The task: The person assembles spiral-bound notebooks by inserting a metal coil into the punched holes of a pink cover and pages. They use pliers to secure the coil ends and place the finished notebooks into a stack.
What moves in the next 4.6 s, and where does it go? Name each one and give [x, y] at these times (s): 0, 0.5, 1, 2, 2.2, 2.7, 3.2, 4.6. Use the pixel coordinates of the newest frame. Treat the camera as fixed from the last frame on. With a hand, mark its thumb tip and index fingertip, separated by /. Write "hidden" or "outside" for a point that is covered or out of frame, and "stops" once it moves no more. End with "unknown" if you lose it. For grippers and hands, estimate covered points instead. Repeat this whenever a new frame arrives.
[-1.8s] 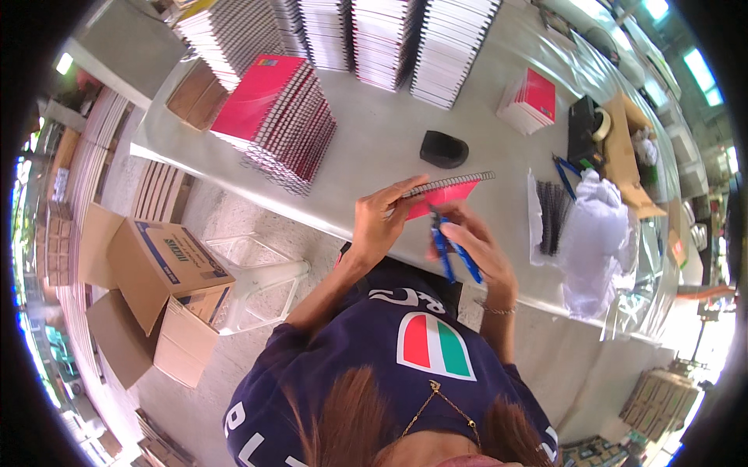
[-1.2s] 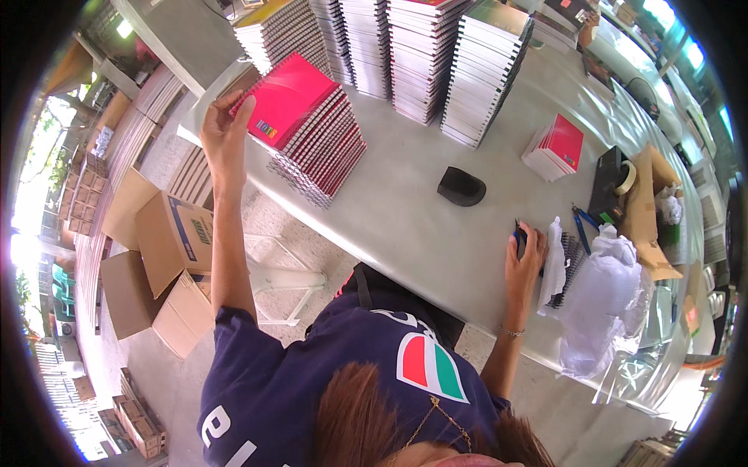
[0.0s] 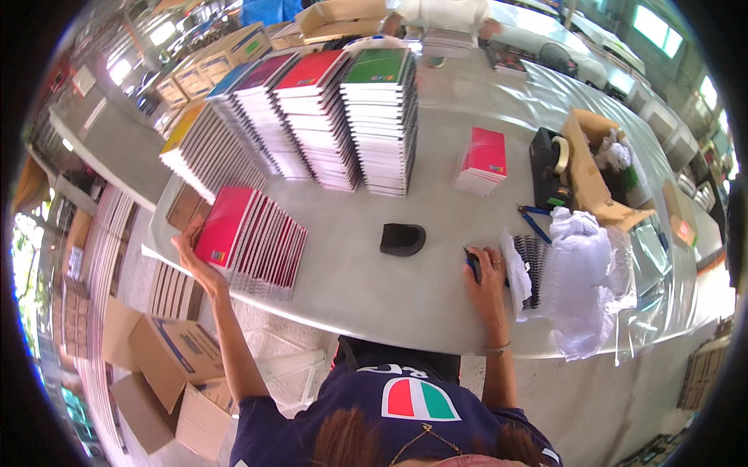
pink notebook: [487, 152] [487, 152] [487, 152] [487, 152] [487, 152] [487, 152] [495, 150] [422, 240]
black rounded rubber pad: [402, 239] [402, 239] [402, 239] [442, 214] [441, 208] stops
left hand: [174, 238]/[197, 219] [157, 249]/[170, 225] [367, 264]/[358, 235] [450, 235]/[441, 198] [440, 223]/[424, 189] [434, 216]/[419, 184] [434, 218]/[417, 185] [408, 234]/[412, 215]
right hand: [468, 268]/[474, 249] [468, 271]/[473, 252] [468, 272]/[474, 252] [470, 272]/[476, 254] [472, 268]/[478, 250] [504, 175]/[514, 164] [510, 150]/[511, 156] [436, 254]/[443, 247]

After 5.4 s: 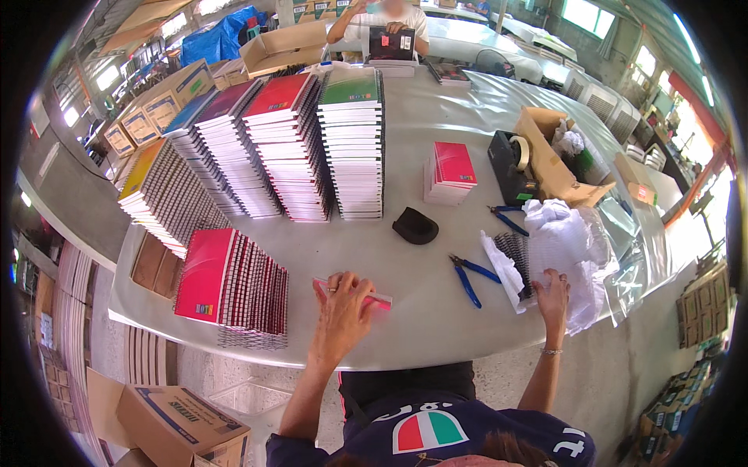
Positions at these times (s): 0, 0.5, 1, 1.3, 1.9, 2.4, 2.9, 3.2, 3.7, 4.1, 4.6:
pink notebook: [356, 298] [357, 295] [356, 292] [358, 294] [363, 291] stops
black rounded rubber pad: [415, 225] [415, 225] [415, 225] [415, 225] [415, 225] [415, 225] [415, 225] [415, 225] [415, 225] [405, 238] [406, 274]
black spiral coil: hidden hidden [526, 267] [528, 264] [542, 260] [428, 270] [416, 276] [409, 275] [408, 277] [426, 297] [436, 307]
left hand: [375, 306]/[368, 294] [394, 298]/[372, 294] [393, 297]/[374, 293] [393, 296]/[375, 292] [403, 290]/[386, 285] [395, 286]/[390, 276] [394, 283]/[391, 272] [393, 283]/[391, 271] [387, 286]/[358, 265] [381, 291]/[349, 268] [388, 296]/[357, 270]
right hand: [536, 285]/[548, 270] [534, 275]/[546, 259] [526, 287]/[535, 280] [533, 284]/[540, 281] [555, 257]/[557, 251] [418, 276]/[419, 260] [412, 282]/[412, 272] [406, 279]/[409, 270] [405, 266]/[407, 260] [423, 248]/[417, 241] [412, 269]/[430, 271]

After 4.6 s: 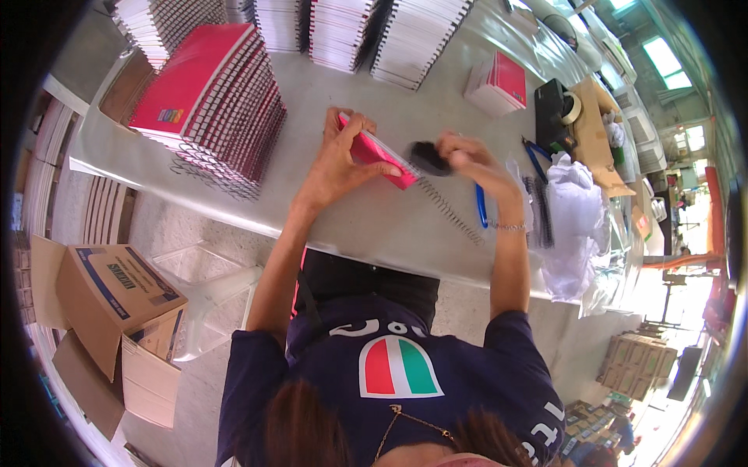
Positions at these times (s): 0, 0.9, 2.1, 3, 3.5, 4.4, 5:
pink notebook: [376, 152] [378, 152] [379, 164] [386, 169] [387, 169] [382, 184] [378, 181]
black rounded rubber pad: [430, 158] [433, 157] [445, 140] [439, 171] [431, 167] [419, 181] [406, 168]
black spiral coil: [446, 208] [445, 190] [441, 179] [444, 202] [451, 185] [431, 216] [408, 201]
left hand: [397, 176]/[373, 133] [393, 166]/[371, 131] [397, 172]/[370, 140] [403, 183]/[375, 143] [401, 179]/[363, 122] [381, 181]/[367, 145] [370, 177]/[364, 144]
right hand: [442, 154]/[453, 167] [444, 143]/[452, 164] [436, 165]/[436, 155] [475, 168]/[452, 169] [445, 168]/[449, 182] [434, 190]/[439, 202] [423, 179]/[426, 189]

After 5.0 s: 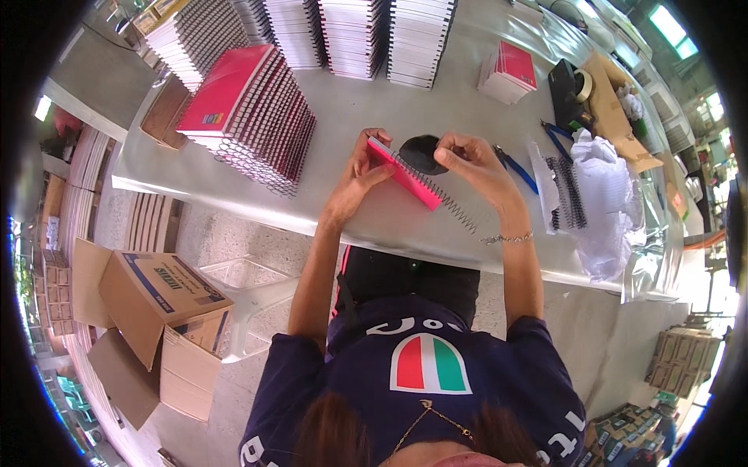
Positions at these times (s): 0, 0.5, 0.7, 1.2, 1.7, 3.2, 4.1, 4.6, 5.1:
pink notebook: [404, 174] [411, 179] [409, 175] [408, 165] [415, 167] [207, 79] [228, 89] stops
pink notebook: [518, 64] [518, 64] [518, 64] [518, 64] [518, 64] [518, 64] [514, 66] [499, 86] [422, 177]
blue-handled pliers: [513, 168] [513, 168] [513, 168] [505, 165] [399, 206] [493, 177] stops
black spiral coil: [435, 190] [428, 180] [423, 176] [417, 151] [420, 154] [226, 67] [246, 91] hidden hidden
left hand: [396, 171]/[388, 142] [398, 171]/[395, 139] [397, 166]/[395, 131] [393, 158]/[385, 142] [384, 169]/[385, 156] [233, 20]/[263, 16] [258, 32]/[290, 23] [454, 112]/[448, 81] [396, 185]/[412, 174]
right hand: [440, 163]/[448, 175] [433, 146]/[437, 164] [425, 140]/[432, 158] [484, 158]/[501, 141] [400, 211]/[409, 183] [514, 147]/[509, 137] [522, 65]/[529, 76] [507, 115]/[510, 106] [586, 210]/[591, 211]

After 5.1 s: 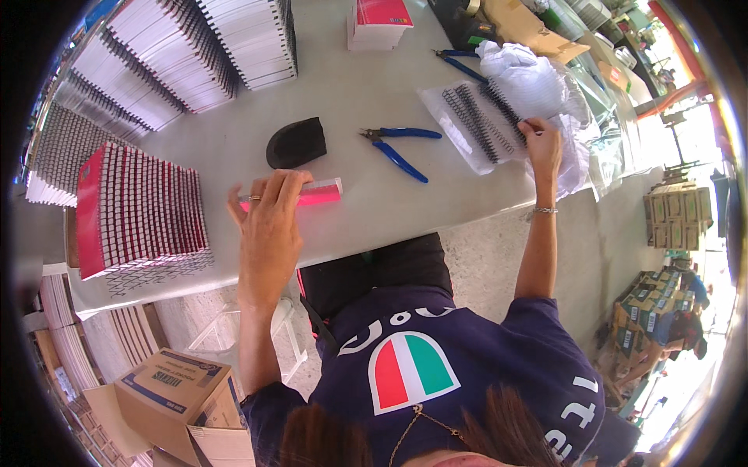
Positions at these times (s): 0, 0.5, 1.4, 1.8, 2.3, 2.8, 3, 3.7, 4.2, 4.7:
pink notebook: [302, 194] [297, 206] [296, 199] [291, 195] [294, 194] [261, 201] [262, 204] [285, 198] [293, 199] [290, 192]
black rounded rubber pad: [297, 142] [297, 142] [297, 142] [297, 142] [297, 142] [285, 147] [282, 148] [339, 174] [321, 184] [292, 168]
black spiral coil: [510, 112] [512, 92] [375, 167] [351, 163] [375, 167] [355, 176] [359, 181] [372, 195] [362, 192] [326, 182]
left hand: [294, 202]/[303, 182] [346, 193]/[308, 186] [341, 188]/[315, 182] [323, 190]/[304, 169] [323, 193]/[276, 180] [289, 200]/[244, 191] [292, 204]/[246, 195] [313, 202]/[261, 181] [302, 201]/[239, 164] [296, 199]/[243, 161]
right hand: [520, 121]/[526, 119] [518, 89]/[527, 66] [356, 181]/[347, 167] [348, 173]/[349, 163] [342, 148]/[331, 140] [316, 151]/[300, 142] [309, 152]/[301, 141] [343, 168]/[350, 165] [335, 165]/[341, 165] [319, 173]/[324, 171]

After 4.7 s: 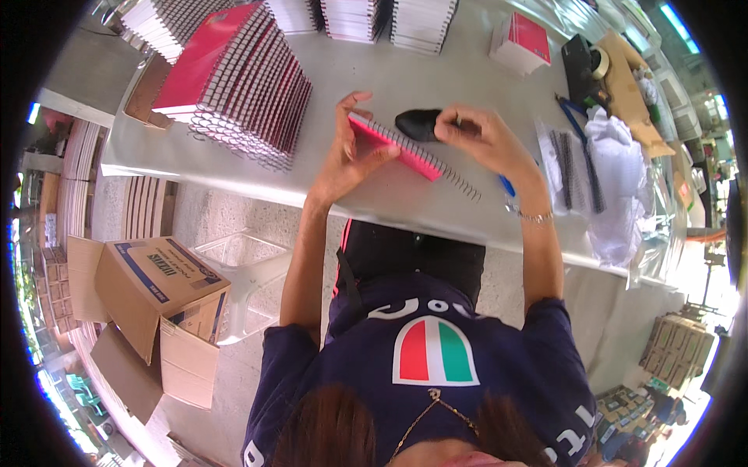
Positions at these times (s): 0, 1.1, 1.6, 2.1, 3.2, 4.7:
pink notebook: [395, 147] [410, 133] [412, 133] [412, 132] [199, 55] [199, 55]
blue-handled pliers: [507, 183] [502, 157] [388, 174] [411, 194] [501, 136] [511, 141]
black rounded rubber pad: [421, 125] [434, 81] stops
black spiral coil: [424, 156] [419, 121] [418, 121] [418, 118] [225, 53] [225, 53]
left hand: [401, 155]/[366, 98] [383, 132]/[380, 127] [374, 149]/[382, 124] [363, 157]/[383, 128] [149, 80]/[152, 89] [427, 126]/[421, 82]
right hand: [441, 142]/[441, 143] [490, 173]/[509, 145] [386, 194]/[402, 154] [400, 187]/[388, 183] [497, 143]/[503, 124] [532, 41]/[540, 50]

